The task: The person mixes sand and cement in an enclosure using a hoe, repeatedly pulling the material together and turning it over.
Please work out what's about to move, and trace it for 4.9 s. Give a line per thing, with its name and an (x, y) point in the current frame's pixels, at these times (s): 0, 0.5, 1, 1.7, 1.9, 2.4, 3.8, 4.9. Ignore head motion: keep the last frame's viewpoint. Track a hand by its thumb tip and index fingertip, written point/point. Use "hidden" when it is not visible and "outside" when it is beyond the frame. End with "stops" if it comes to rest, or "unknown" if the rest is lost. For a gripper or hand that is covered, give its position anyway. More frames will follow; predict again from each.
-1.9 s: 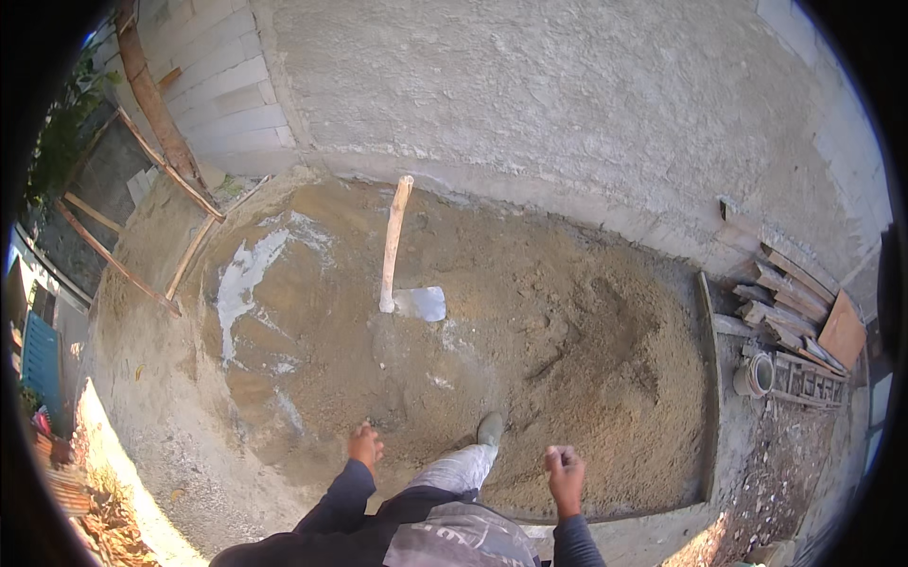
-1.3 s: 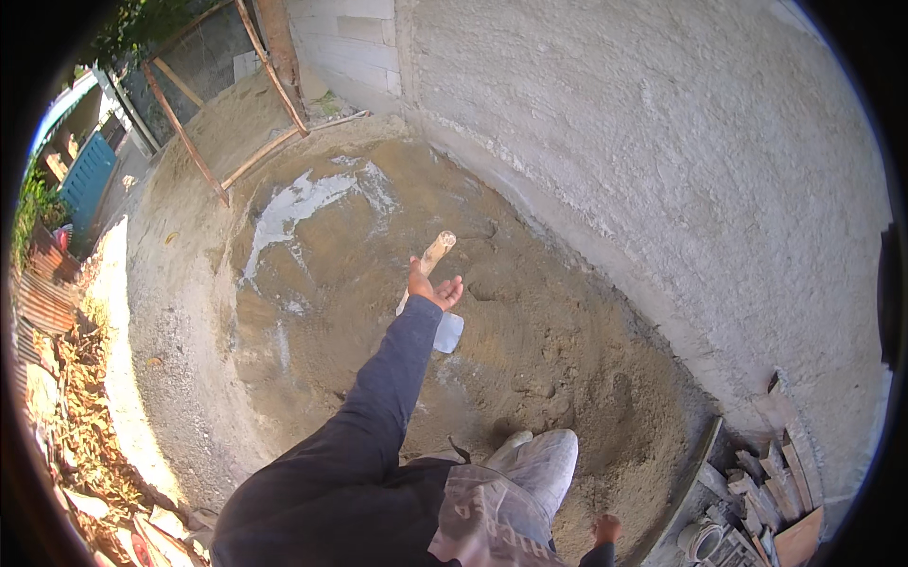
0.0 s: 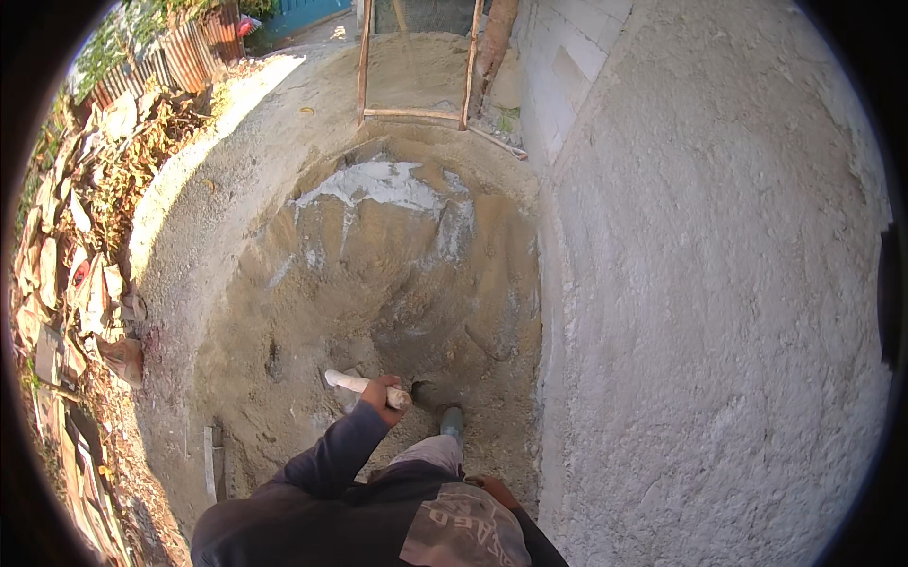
wooden-handled hoe: (357, 384) (432, 287) (440, 249) (404, 283) (391, 328) (426, 291) (431, 237) (398, 360)
left hand: (396, 377)/(392, 380) (442, 331)/(444, 336) (439, 333)/(421, 341) (402, 327)/(390, 333) (384, 390)/(370, 394) (450, 377)/(438, 383) (449, 307)/(441, 312) (426, 453)/(414, 465)
right hand: (470, 485)/(467, 479) (454, 302)/(445, 317) (430, 234)/(434, 237) (399, 276)/(401, 281) (383, 324)/(389, 327) (413, 287)/(419, 287) (424, 246)/(431, 249) (390, 357)/(396, 361)

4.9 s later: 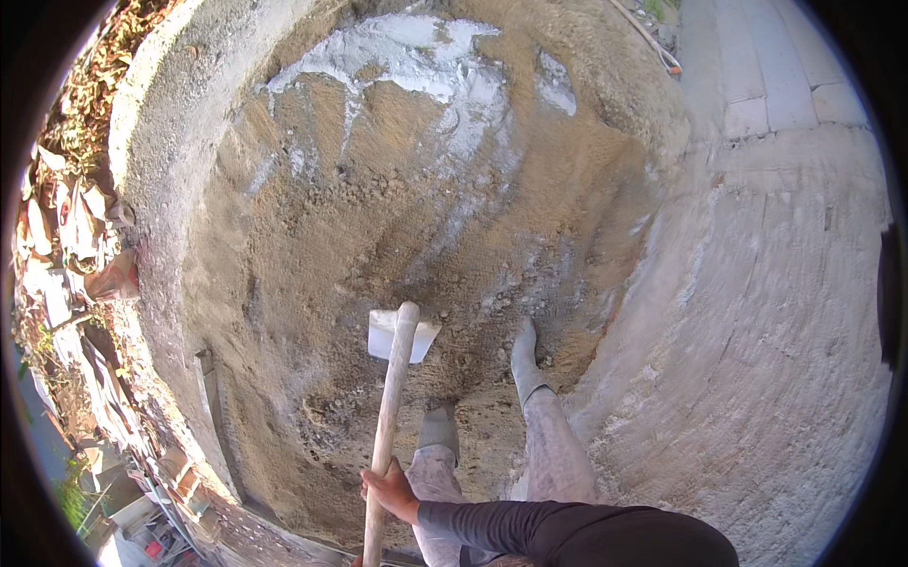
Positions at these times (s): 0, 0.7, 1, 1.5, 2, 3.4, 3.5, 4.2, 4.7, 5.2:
wooden-handled hoe: (389, 418) (487, 324) (386, 444) (457, 150) (428, 187) (446, 209) (423, 245) (446, 332) (554, 121) (571, 137)
left hand: (380, 566)/(370, 560) (476, 418)/(470, 419) (385, 557)/(380, 552) (496, 330)/(482, 322) (439, 294)/(432, 299) (426, 314)/(418, 302) (408, 358)/(395, 348) (457, 490)/(440, 484) (507, 233)/(500, 222) (542, 264)/(537, 262)
right hand: (363, 471)/(374, 465) (476, 330)/(485, 327) (364, 468)/(372, 468) (435, 169)/(446, 174) (420, 188)/(435, 187) (438, 203)/(441, 211) (416, 245)/(418, 252) (430, 370)/(438, 367) (536, 127)/(546, 130) (548, 148)/(570, 146)

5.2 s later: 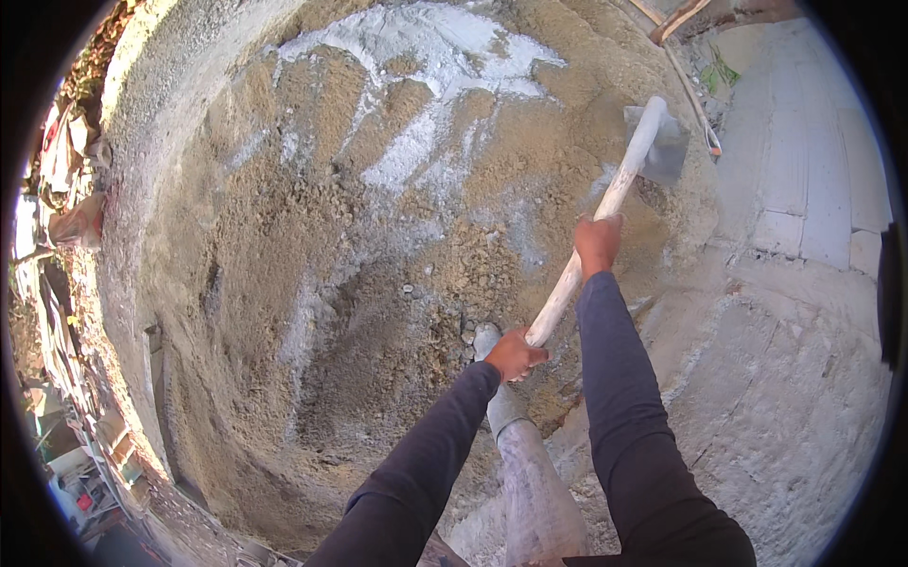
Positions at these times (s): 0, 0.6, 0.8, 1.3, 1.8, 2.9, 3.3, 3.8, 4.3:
wooden-handled hoe: (604, 215) (332, 446) (314, 502) (420, 98) (327, 291) (368, 71) (385, 71) (442, 114) (464, 118)
left hand: (537, 355)/(530, 348) outside outside (411, 323)/(398, 310) (312, 427)/(304, 417) (437, 182)/(411, 181) (447, 226)/(427, 226) (442, 305)/(422, 297) (410, 282)/(404, 266)
right hand: (572, 217)/(595, 219) (331, 455)/(345, 451) (294, 545)/(305, 543) (386, 108)/(403, 110) (320, 284)/(321, 292) (360, 86)/(375, 91) (375, 102)/(393, 100) (417, 163)/(426, 159) (434, 154)/(437, 160)

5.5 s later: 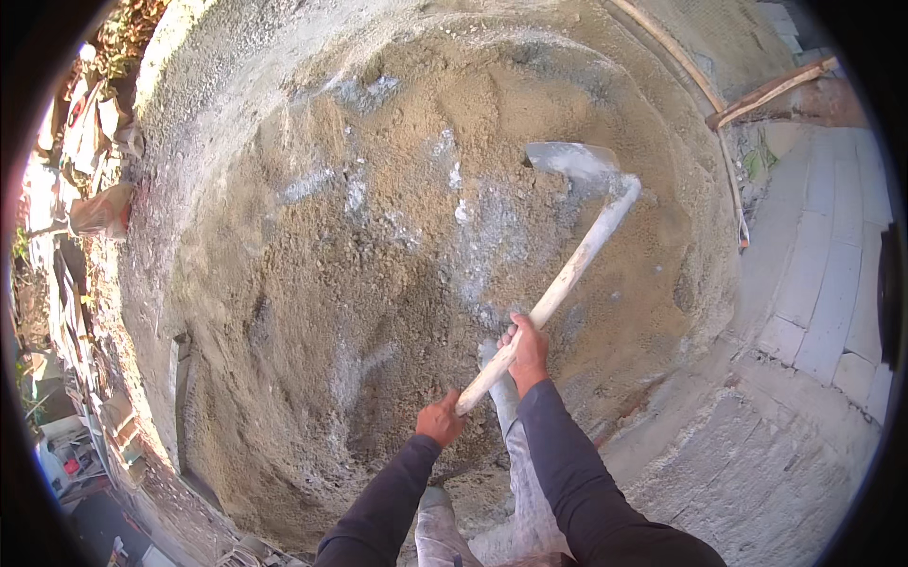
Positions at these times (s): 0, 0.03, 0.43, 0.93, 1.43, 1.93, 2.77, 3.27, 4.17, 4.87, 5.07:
wooden-handled hoe: (565, 281) (571, 278) (498, 311) (359, 506) (421, 457) (528, 350) (398, 443) (425, 253) (371, 486) (465, 330) (397, 437)
left hand: (461, 408)/(456, 394) (475, 416)/(467, 401) (464, 426)/(459, 410) outside outside (494, 446)/(482, 430) outside/(407, 561) (420, 383)/(409, 365) outside (427, 434)/(420, 418) (371, 523)/(362, 508)
right hand: (513, 310)/(516, 314) (522, 312)/(525, 316) (495, 286)/(505, 285) (357, 483)/(362, 488) (392, 502)/(401, 493) (522, 330)/(525, 330) (375, 491)/(387, 481) (420, 244)/(434, 247) (337, 537)/(345, 535) (455, 321)/(458, 326) (394, 423)/(398, 426)

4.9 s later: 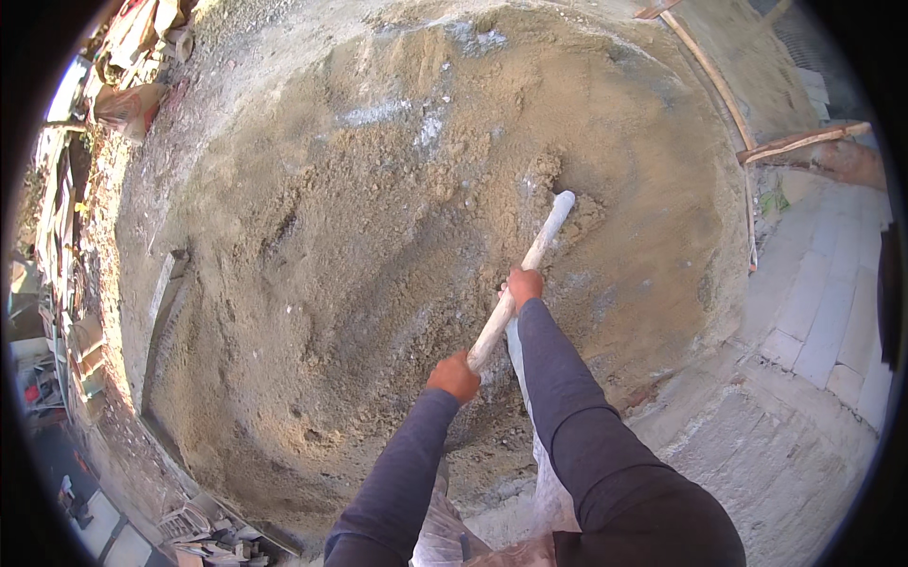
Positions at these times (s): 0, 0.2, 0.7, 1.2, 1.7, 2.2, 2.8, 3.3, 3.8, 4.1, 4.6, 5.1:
wooden-handled hoe: (524, 274) (442, 375) (342, 435) (484, 119) (336, 354) (362, 205) (390, 177) (295, 430) (344, 74) (349, 166) (299, 422) (306, 537)
left hand: (472, 377)/(463, 360) (390, 482)/(379, 464) outside (433, 251)/(426, 239) (285, 504)/(270, 492) (379, 443)/(360, 439) (358, 290)/(351, 281) outside (378, 187)/(368, 187) (375, 243)/(368, 243) (323, 530)/(318, 515) outside
right hand: (507, 268)/(508, 275) (435, 362)/(437, 367) (314, 481)/(322, 480) (464, 125)/(474, 134) (322, 362)/(325, 371) (315, 272)/(332, 266) (383, 183)/(386, 189) (255, 514)/(265, 513) (331, 100)/(352, 94) (351, 170)/(365, 169) (305, 385)/(310, 388) (298, 561)/(303, 558)

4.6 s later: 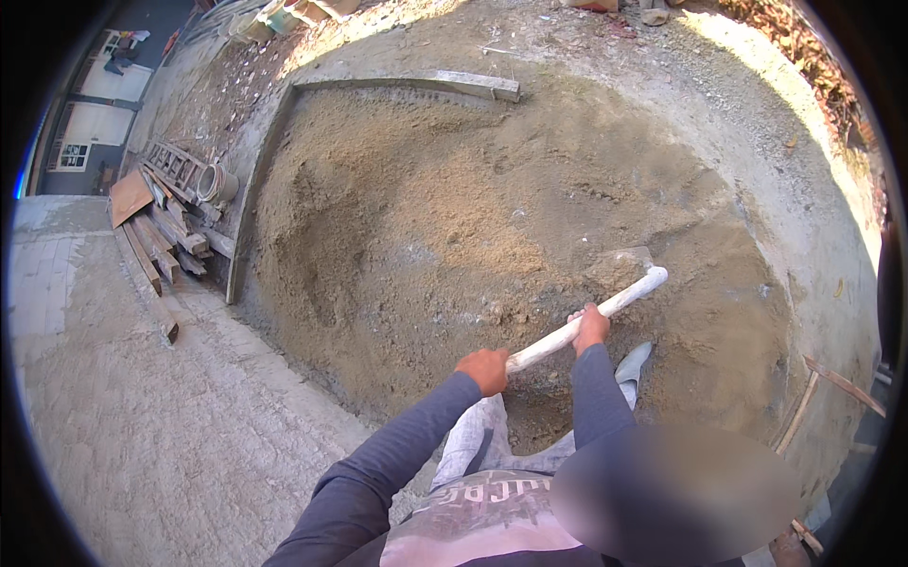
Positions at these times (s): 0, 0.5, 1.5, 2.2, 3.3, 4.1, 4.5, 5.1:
wooden-handled hoe: (593, 316) (504, 367) (417, 503) (336, 422) (552, 436) (337, 284) (502, 439) (399, 320)
left hand: (504, 373)/(506, 360) (359, 424)/(359, 409) (363, 499)/(373, 481) (256, 396)/(269, 379) (463, 392)/(476, 387) (254, 289)/(259, 282) (413, 378)/(425, 370) (320, 306)/(330, 299)
right hand: (594, 301)/(593, 306) (460, 371)/(459, 371) (446, 486)/(443, 483) (382, 415)/(381, 419) (594, 416)/(597, 415) (330, 272)/(330, 276) (447, 382)/(473, 394) (398, 311)/(396, 313)

